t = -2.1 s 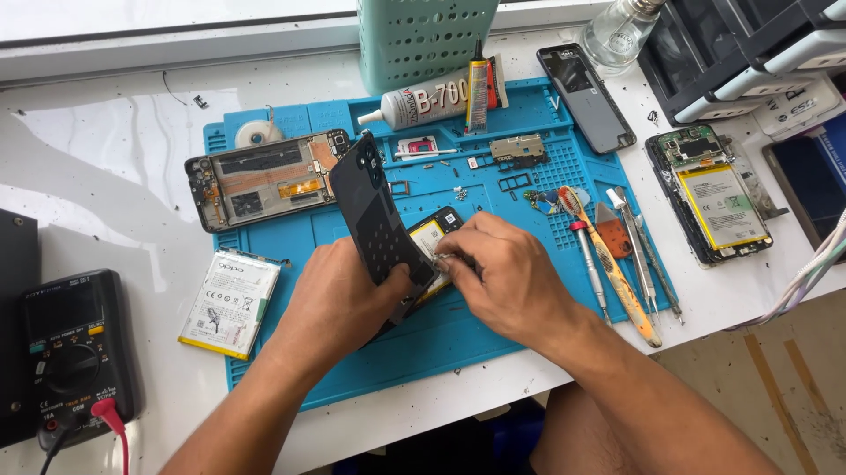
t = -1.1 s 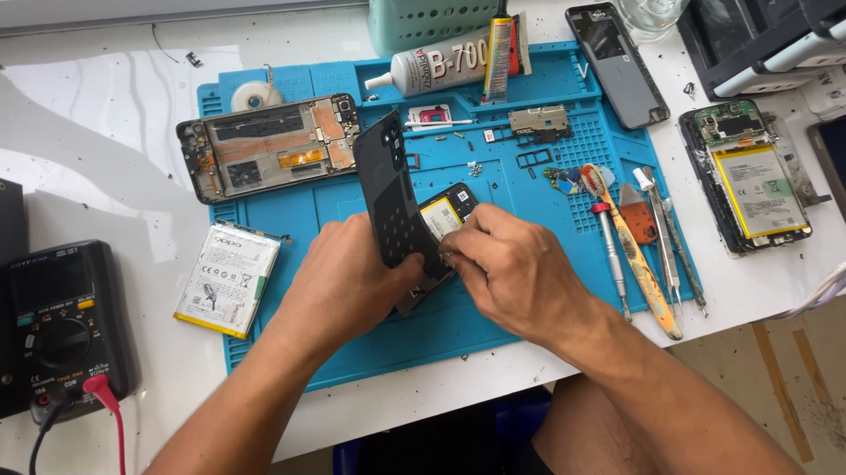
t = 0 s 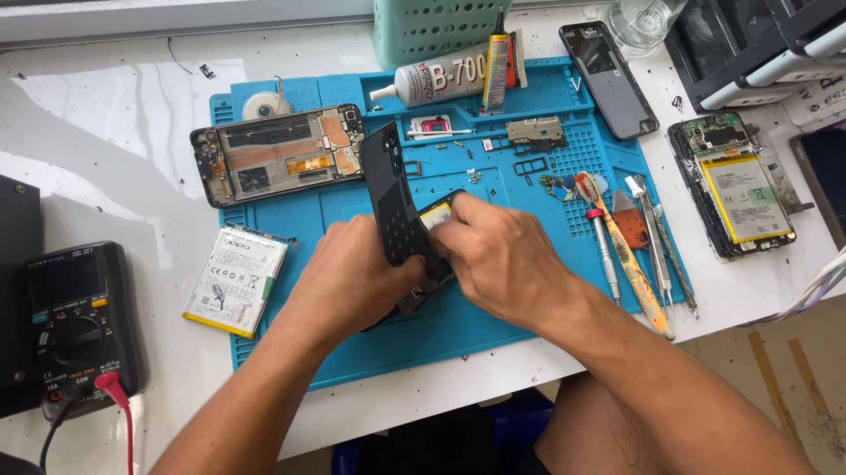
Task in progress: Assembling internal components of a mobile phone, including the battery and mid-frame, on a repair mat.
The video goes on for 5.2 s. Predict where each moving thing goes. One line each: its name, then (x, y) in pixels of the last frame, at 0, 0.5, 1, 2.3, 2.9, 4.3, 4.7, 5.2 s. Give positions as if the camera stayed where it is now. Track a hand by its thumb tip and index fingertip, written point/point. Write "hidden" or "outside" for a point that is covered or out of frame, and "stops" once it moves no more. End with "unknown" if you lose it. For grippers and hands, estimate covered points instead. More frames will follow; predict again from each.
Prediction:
small crumpled tissue wad: hidden hidden hidden (487, 255) (459, 260) (443, 241) (441, 242) (432, 218)
left hand: (415, 256)/(400, 270) (416, 257)/(400, 273) (414, 250)/(399, 267) (421, 255)/(388, 213) (422, 257)/(355, 179) (419, 259)/(351, 178) (418, 259)/(346, 176) (417, 259)/(348, 183)
right hand: (445, 231)/(443, 248) (440, 217)/(440, 239) (459, 254)/(460, 271) (497, 250)/(479, 235) (465, 263)/(456, 248) (446, 238)/(447, 231) (453, 240)/(448, 231) (445, 219)/(439, 209)

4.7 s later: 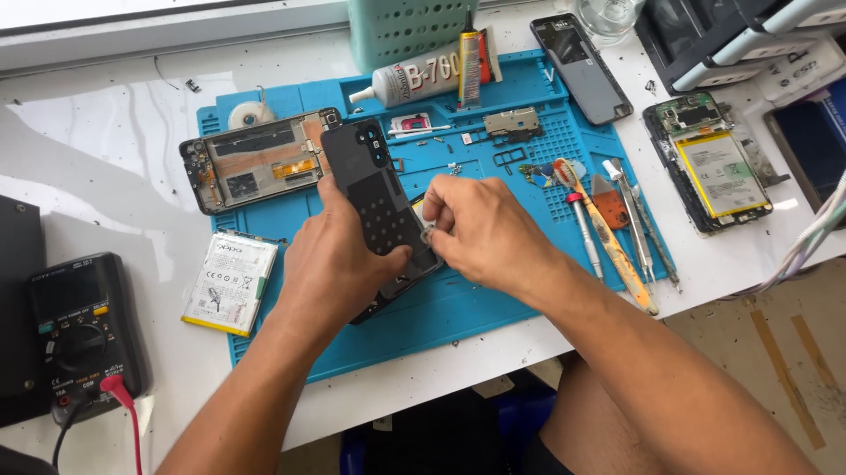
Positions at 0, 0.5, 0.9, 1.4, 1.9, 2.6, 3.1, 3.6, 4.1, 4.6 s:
small crumpled tissue wad: (427, 234) (417, 212) (442, 226) (426, 229) (438, 242) (433, 243) (442, 224) (427, 210) (469, 216) (437, 247)
left hand: (406, 252)/(332, 177) (405, 252)/(335, 184) (409, 253)/(333, 178) (409, 253)/(334, 181) (409, 252)/(335, 179) (407, 253)/(334, 174) (408, 254)/(330, 171) (407, 257)/(340, 188) (394, 234)/(338, 187) (397, 236)/(339, 183)
right hand: (439, 232)/(432, 222) (430, 212)/(423, 203) (446, 228)/(450, 206) (439, 227)/(435, 212) (446, 241)/(447, 220) (444, 241)/(442, 223) (447, 225)/(458, 203) (431, 207)/(442, 186) (471, 221)/(469, 196) (438, 251)/(436, 237)

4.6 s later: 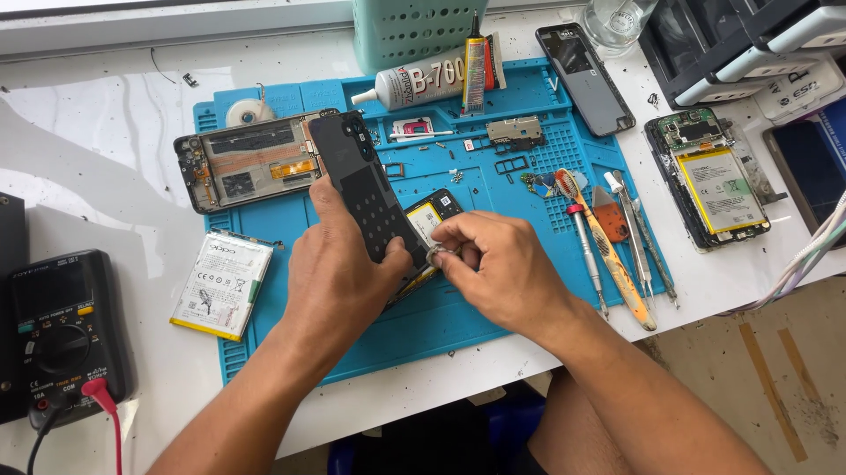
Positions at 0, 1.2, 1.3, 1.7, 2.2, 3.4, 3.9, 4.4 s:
black phone back cover: (364, 198) (369, 199) (370, 203) (367, 203) (372, 203) (433, 244) (443, 253) (448, 305)
small crumpled tissue wad: (435, 253) (433, 244) (434, 245) (436, 247) (437, 238) (467, 268) (478, 284) (527, 256)
left hand: (394, 241)/(336, 185) (398, 247)/(349, 199) (398, 246)/(350, 199) (397, 245)/(341, 190) (396, 248)/(349, 201) (446, 285)/(437, 263) (439, 282)/(444, 280) (416, 310)/(420, 319)
right hand: (436, 258)/(435, 244) (440, 249)/(438, 239) (438, 248)/(438, 237) (445, 248)/(440, 235) (442, 241)/(444, 227) (473, 274)/(485, 250) (478, 292)/(495, 274) (528, 265)/(544, 235)

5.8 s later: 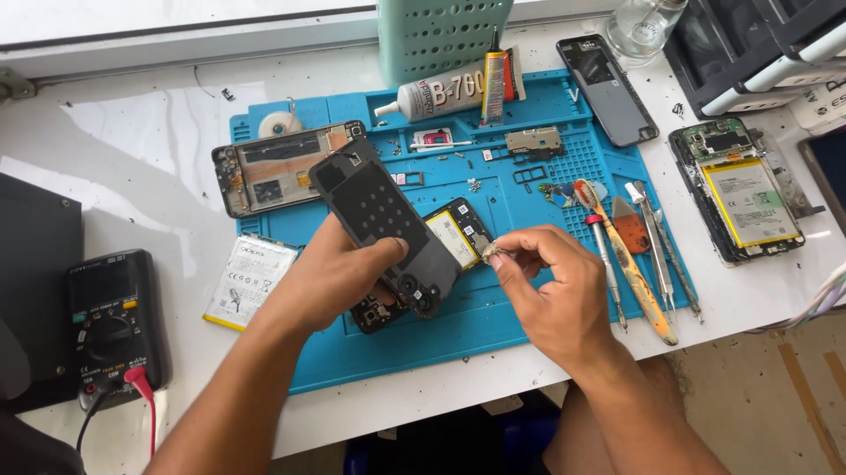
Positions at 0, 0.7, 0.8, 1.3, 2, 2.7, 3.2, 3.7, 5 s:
small crumpled tissue wad: (492, 253) (445, 273) (444, 272) (425, 246) (431, 252) (429, 248) (443, 279) (443, 261) (449, 266)
left hand: (403, 250)/(405, 226) (396, 247)/(389, 231) (401, 250)/(390, 234) (409, 256)/(393, 243) stops
right hand: (495, 255)/(497, 246) (451, 271)/(443, 267) (448, 272)/(443, 268) (433, 240)/(426, 244) (437, 243)/(430, 243) (439, 240)/(429, 247) (452, 272)/(446, 276) (452, 256)/(442, 255) (457, 268)/(450, 243)

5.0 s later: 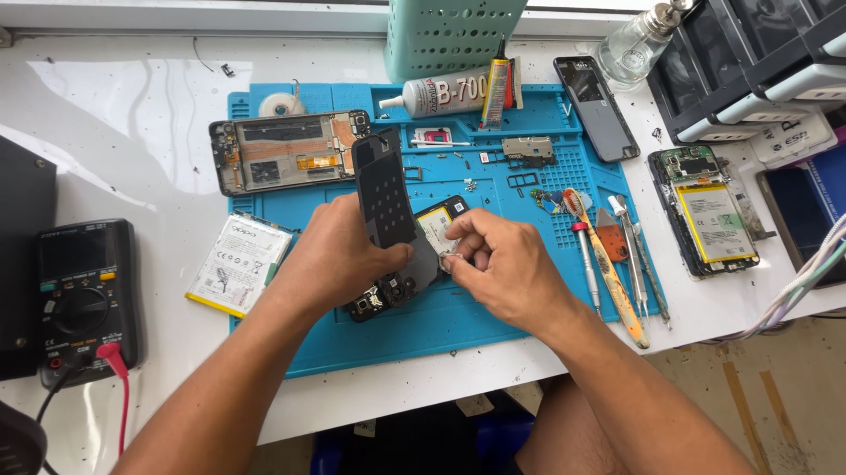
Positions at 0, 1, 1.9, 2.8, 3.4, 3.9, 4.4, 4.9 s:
small crumpled tissue wad: (446, 261) (434, 247) (443, 254) (425, 239) (422, 233) (439, 261) (441, 261) (433, 248)
right hand: (453, 263)/(448, 239) (437, 250)/(434, 239) (450, 257)/(439, 230) (430, 239)/(429, 222) (429, 231)/(425, 217) (448, 258)/(442, 240) (452, 257)/(442, 235) (441, 245)/(431, 228)

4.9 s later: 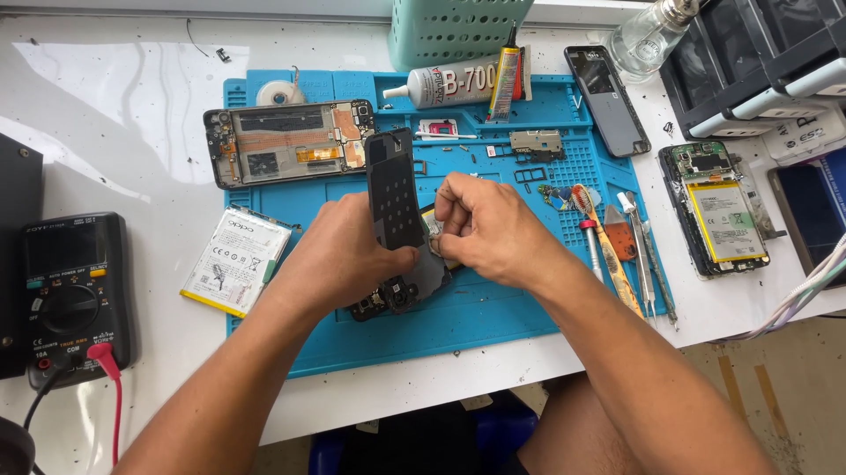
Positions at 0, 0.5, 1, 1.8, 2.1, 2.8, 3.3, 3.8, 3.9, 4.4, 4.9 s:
small crumpled tissue wad: (436, 244) (439, 264) (475, 255) (532, 241) stops
thin metal scraper knife: (661, 270) (661, 270) (661, 270) (661, 257) (661, 252) (552, 284) (451, 276) (447, 266) (442, 263) (446, 269) (443, 260)
left hand: (414, 252)/(403, 239) (408, 251)/(397, 239) (406, 257)/(388, 241) (425, 246)/(411, 237) (420, 248)/(404, 228) (408, 252)/(378, 200) stops
right hand: (446, 242)/(436, 224) (454, 265)/(451, 244) (448, 232)/(446, 217) (669, 256)/(667, 239) (666, 269)/(664, 259) (545, 299)/(543, 275) (518, 302)/(459, 272) (513, 293)/(455, 264) (512, 294)/(452, 263) (512, 293)/(456, 265) (507, 284)/(450, 257)

